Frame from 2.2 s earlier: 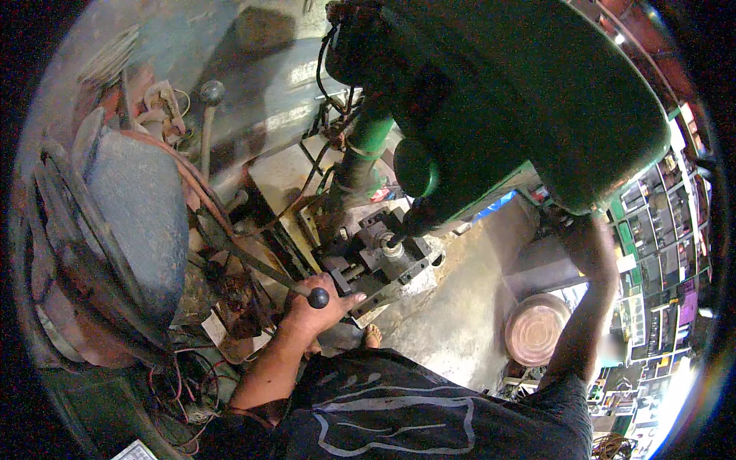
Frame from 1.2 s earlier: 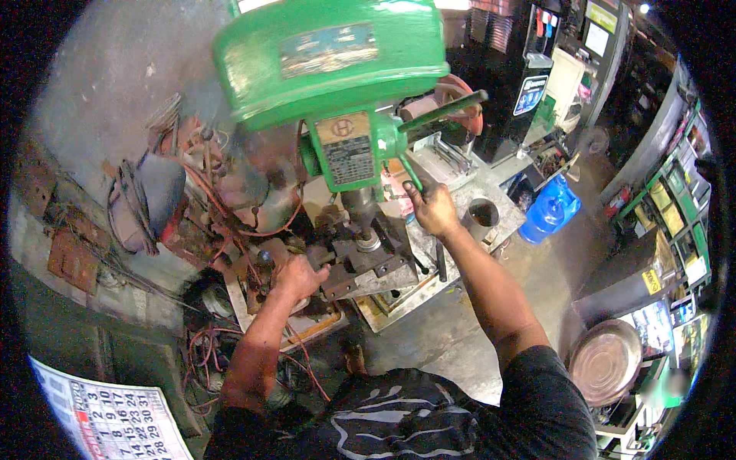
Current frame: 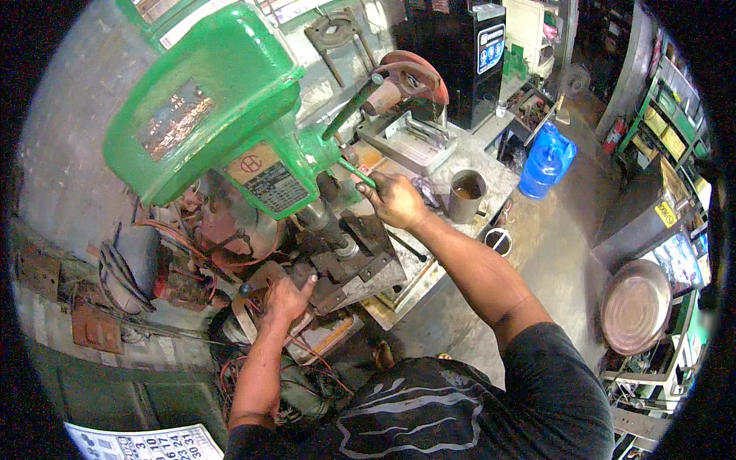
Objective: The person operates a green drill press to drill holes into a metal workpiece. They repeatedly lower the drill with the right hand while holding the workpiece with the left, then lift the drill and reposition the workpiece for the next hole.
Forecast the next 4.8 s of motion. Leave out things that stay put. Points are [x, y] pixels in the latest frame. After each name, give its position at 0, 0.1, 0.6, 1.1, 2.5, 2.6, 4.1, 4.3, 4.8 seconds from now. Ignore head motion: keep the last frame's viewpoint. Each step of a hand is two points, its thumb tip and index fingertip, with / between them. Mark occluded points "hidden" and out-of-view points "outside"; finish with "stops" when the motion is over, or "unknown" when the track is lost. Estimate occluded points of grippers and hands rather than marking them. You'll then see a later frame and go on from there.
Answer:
green drill press feed handle: [357, 172] [355, 173] [359, 172] [359, 170] [369, 37] [372, 37] [377, 190] stops
steel drill vise: [345, 262] [345, 263] [345, 262] [346, 264] [352, 267] [353, 266] [335, 277] [338, 282] [337, 283]
blue-handled hand tool: hidden hidden hidden hidden [401, 205] [401, 205] [401, 205] [403, 202] [420, 205]
left hand: [314, 278]/[291, 285] [313, 279]/[290, 286] [315, 277]/[292, 286] [315, 276]/[292, 284] [321, 280]/[298, 286] [323, 283]/[301, 288] [293, 326]/[286, 325] [294, 326]/[288, 323] [295, 329]/[287, 333]
right hand: [359, 188]/[363, 179] [360, 189]/[368, 184] [360, 188]/[366, 179] [361, 186]/[370, 183] [343, 48]/[347, 21] [346, 48]/[354, 26] [409, 227]/[413, 229] [389, 221]/[392, 221] [419, 224]/[425, 219]

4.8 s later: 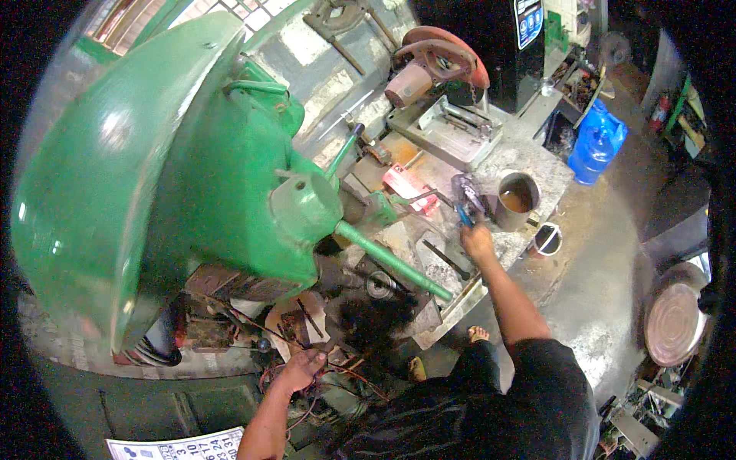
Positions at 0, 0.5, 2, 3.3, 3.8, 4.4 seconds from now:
steel drill vise: [370, 305] [382, 295] [379, 293] stops
blue-handled hand tool: [462, 214] [368, 433] hidden [467, 330] [416, 375] hidden
left hand: [325, 357]/[318, 357] [336, 337]/[350, 342] [337, 333]/[351, 341] [330, 331]/[336, 336] [329, 333]/[338, 332] [332, 335]/[330, 329]
right hand: [462, 230]/[468, 224] [417, 426]/[424, 410] [261, 332]/[274, 330] [415, 298]/[420, 291] [412, 289]/[428, 291] [412, 303]/[402, 288]

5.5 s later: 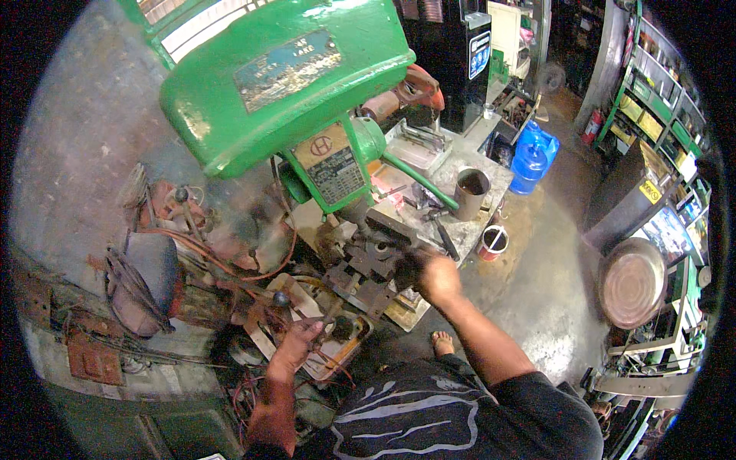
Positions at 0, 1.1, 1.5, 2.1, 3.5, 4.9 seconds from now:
steel drill vise: [370, 267] [372, 262] [372, 261] [377, 257] [377, 251] [376, 264]
blue-handled hand tool: hidden [422, 253] [420, 251] [475, 267] hidden [338, 362]
left hand: [322, 322]/[326, 322] [325, 323]/[326, 320] [331, 323]/[329, 318] [338, 325]/[328, 312] [343, 306]/[358, 304] [353, 306]/[344, 257]
right hand: [418, 265]/[417, 258] [437, 251]/[445, 244] [435, 248]/[445, 243] [499, 275]/[489, 267] [299, 352]/[306, 349] [363, 388]/[368, 377]

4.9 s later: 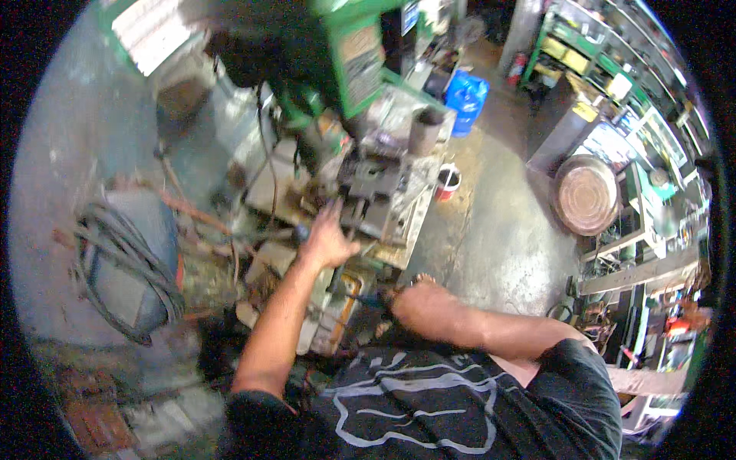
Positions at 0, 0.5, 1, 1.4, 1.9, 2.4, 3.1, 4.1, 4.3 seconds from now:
green drill press feed handle: [408, 90] [408, 90] [408, 90] [408, 90] [406, 86] [404, 82] [383, 103] [370, 104] [366, 108]
steel drill vise: [368, 195] [350, 203] [357, 208] [353, 209] [366, 201] [364, 203] stops
blue-handled hand tool: [368, 300] [444, 234] [385, 213] hidden hidden hidden hidden hidden hidden
left hand: [356, 245]/[333, 199] [326, 243]/[299, 212] [356, 250]/[306, 228] [344, 248]/[300, 233] [358, 235]/[310, 219] [351, 234]/[303, 214] stops
right hand: [405, 315]/[403, 304] [450, 247]/[453, 240] [399, 221]/[397, 212] [407, 98]/[399, 109] outside [444, 103]/[426, 95] [378, 110]/[382, 116] [362, 108]/[359, 107] [361, 111]/[358, 110]

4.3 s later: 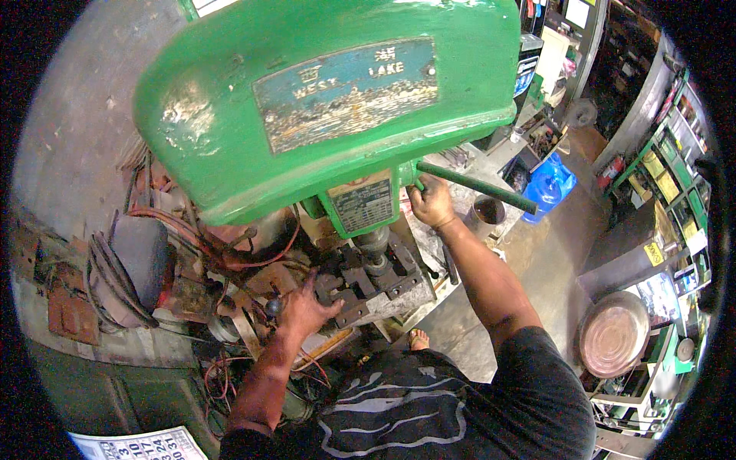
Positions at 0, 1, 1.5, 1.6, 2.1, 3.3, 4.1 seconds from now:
green drill press feed handle: [420, 184] [414, 183] [414, 183] [414, 183] [413, 183] [451, 222] [451, 222]
left hand: [341, 303]/[310, 267] [338, 305]/[308, 269] [337, 306]/[310, 269] [338, 305]/[310, 268] [336, 306]/[309, 268] [329, 307]/[302, 270] [330, 314]/[302, 276]
right hand: [411, 187]/[410, 184] [403, 180]/[400, 174] [401, 179]/[402, 172] [401, 179]/[402, 172] [397, 180]/[400, 172] [489, 196]/[488, 192] [480, 202]/[476, 207]

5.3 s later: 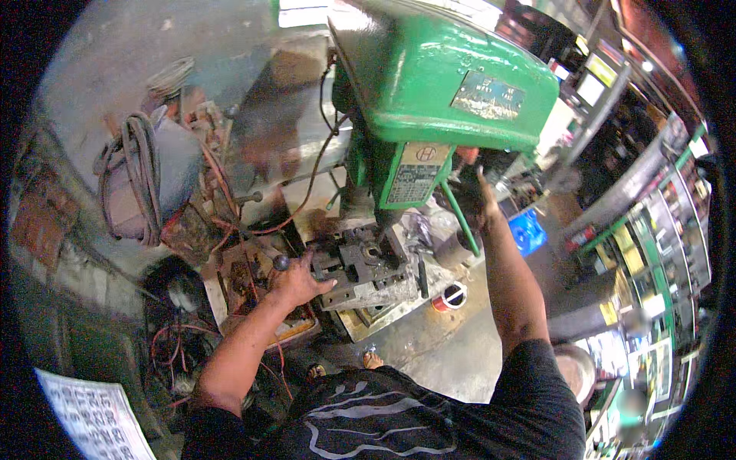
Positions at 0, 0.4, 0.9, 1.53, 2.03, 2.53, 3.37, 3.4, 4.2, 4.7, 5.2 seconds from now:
green drill press feed handle: [460, 219] [455, 214] [450, 209] [426, 192] [421, 193] [422, 192] [420, 192] [420, 192] [419, 189] stops
right hand: [479, 168]/[451, 174] [468, 98]/[459, 89] [467, 245]/[465, 225] [418, 189]/[415, 192] [414, 199]/[412, 187] [413, 193]/[412, 186] [414, 189]/[413, 184] [414, 189]/[413, 185] [411, 185]/[409, 182] stops

